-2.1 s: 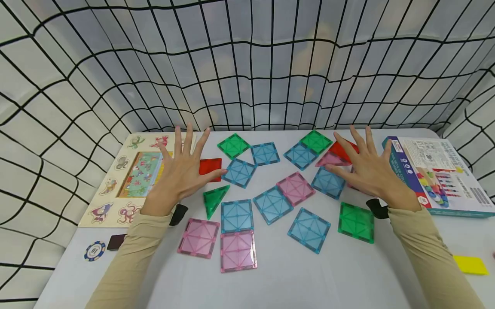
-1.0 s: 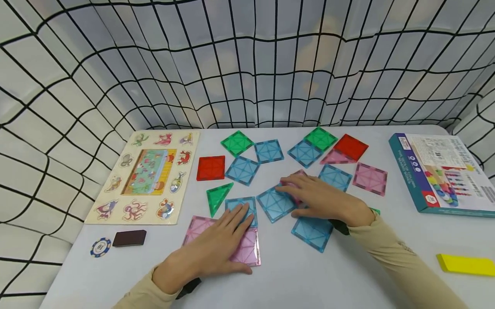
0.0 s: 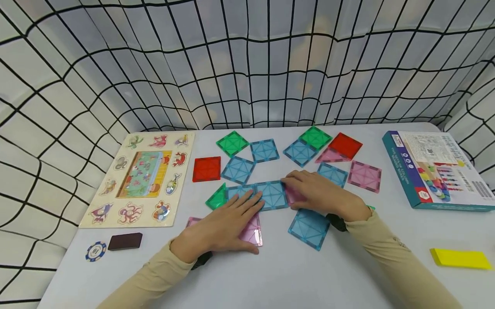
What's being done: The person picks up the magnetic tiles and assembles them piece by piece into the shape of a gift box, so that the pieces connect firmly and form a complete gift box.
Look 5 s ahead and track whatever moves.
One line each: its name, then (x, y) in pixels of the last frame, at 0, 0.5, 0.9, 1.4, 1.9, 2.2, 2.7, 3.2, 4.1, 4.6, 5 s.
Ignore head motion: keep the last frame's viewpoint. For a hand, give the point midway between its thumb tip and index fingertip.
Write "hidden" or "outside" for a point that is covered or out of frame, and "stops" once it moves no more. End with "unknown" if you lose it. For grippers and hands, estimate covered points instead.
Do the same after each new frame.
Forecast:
blue square magnetic tile: (309, 227) (308, 227) (296, 232) (274, 225) (269, 227) stops
green square magnetic tile: (370, 209) (370, 209) (370, 209) (370, 209) (370, 209) (370, 209) (370, 209) (370, 209) (311, 223) (305, 226) (305, 226)
green triangular magnetic tile: (218, 198) (217, 197) (217, 197) (217, 197) (220, 189) (220, 200) (207, 188) (201, 177) (204, 181) stops
red square magnetic tile: (207, 169) (207, 169) (207, 169) (207, 169) (207, 169) (207, 169) (205, 161) (205, 155) stops
right hand: (276, 193) (290, 209) (292, 245) (265, 238) (245, 229) (242, 234) unknown

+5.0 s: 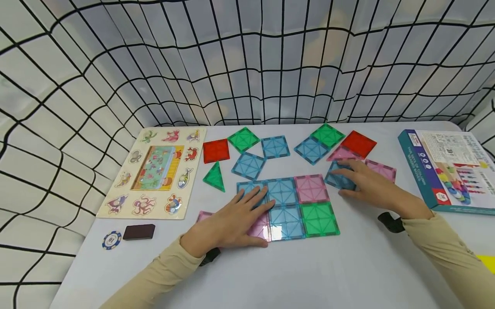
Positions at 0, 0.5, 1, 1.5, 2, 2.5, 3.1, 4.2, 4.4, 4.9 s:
blue square magnetic tile: (341, 177) (344, 185) (340, 193) stops
pink square magnetic tile: (381, 173) (381, 173) (377, 177) (378, 185) (380, 221) (350, 228) stops
right hand: (324, 184) (328, 192) (338, 179) (358, 186) (357, 224) (327, 232) (322, 211) (324, 217) stops

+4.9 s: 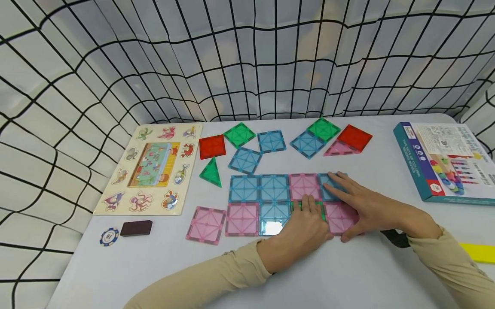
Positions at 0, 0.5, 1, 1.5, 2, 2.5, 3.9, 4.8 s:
blue square magnetic tile: (308, 143) (308, 143) (307, 145) (302, 155) (301, 160) stops
green square magnetic tile: (323, 130) (323, 130) (322, 130) (311, 136) (304, 138) (298, 141) stops
blue square magnetic tile: (271, 142) (271, 142) (271, 142) (271, 142) (271, 142) (271, 142) (272, 142) (225, 139)
left hand: (315, 219) (310, 221) (264, 232) unknown
right hand: (320, 211) (324, 178) (313, 136) (292, 149) (288, 156) (285, 143) stops

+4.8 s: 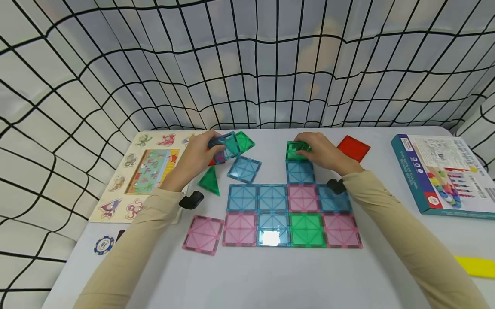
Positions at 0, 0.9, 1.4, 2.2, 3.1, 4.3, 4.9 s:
green square magnetic tile: (299, 151) (297, 148) (297, 147) (296, 148) (289, 149) (296, 150) (296, 152)
blue square magnetic tile: (225, 147) (226, 149) (246, 139) (269, 150) stops
blue square magnetic tile: (244, 169) (244, 169) (244, 169) (244, 169) (244, 169) (270, 172) (271, 172)
green triangular magnetic tile: (210, 181) (217, 177) (223, 171) hidden (221, 172) (207, 182) (207, 182)
left hand: (214, 142) (216, 142) (236, 131) (257, 144) (222, 177) (229, 200) (255, 172)
right hand: (285, 150) (282, 145) (282, 143) (284, 143) (263, 154) (263, 187) (274, 159)

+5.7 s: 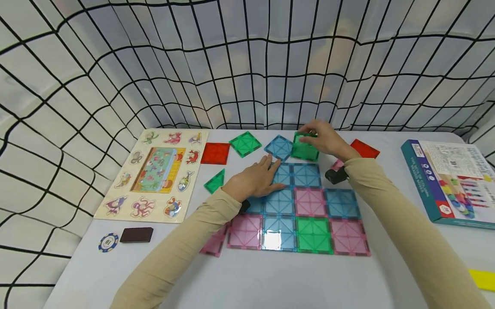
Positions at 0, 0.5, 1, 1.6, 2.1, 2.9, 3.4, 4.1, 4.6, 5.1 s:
green square magnetic tile: (306, 147) (320, 144) (318, 148) (318, 148) (319, 147) (319, 147) (319, 147) (318, 147) stops
pink square magnetic tile: (213, 240) (213, 240) (213, 240) (213, 240) (208, 237) (266, 288) (280, 271) stops
right hand: (291, 136) (316, 133) (308, 142) (311, 147) (311, 150) (277, 195) unknown

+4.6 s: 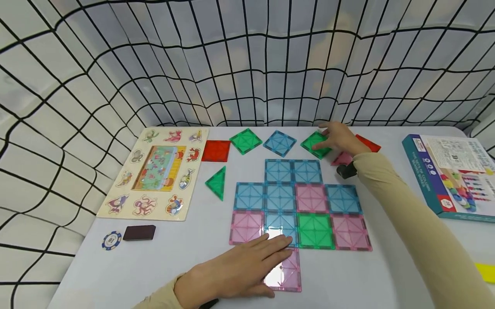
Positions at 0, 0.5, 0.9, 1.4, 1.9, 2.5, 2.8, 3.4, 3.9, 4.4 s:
green square magnetic tile: (317, 144) (315, 143) (317, 135) (328, 241) (322, 273) stops
left hand: (275, 272) (274, 272) (273, 271) (267, 261) (267, 261) (269, 261) (259, 232) (229, 202) (217, 192) (230, 193)
right hand: (306, 138) (301, 141) (301, 135) (303, 234) (294, 269) (298, 262) (323, 220) (335, 207) (334, 211) (330, 212)

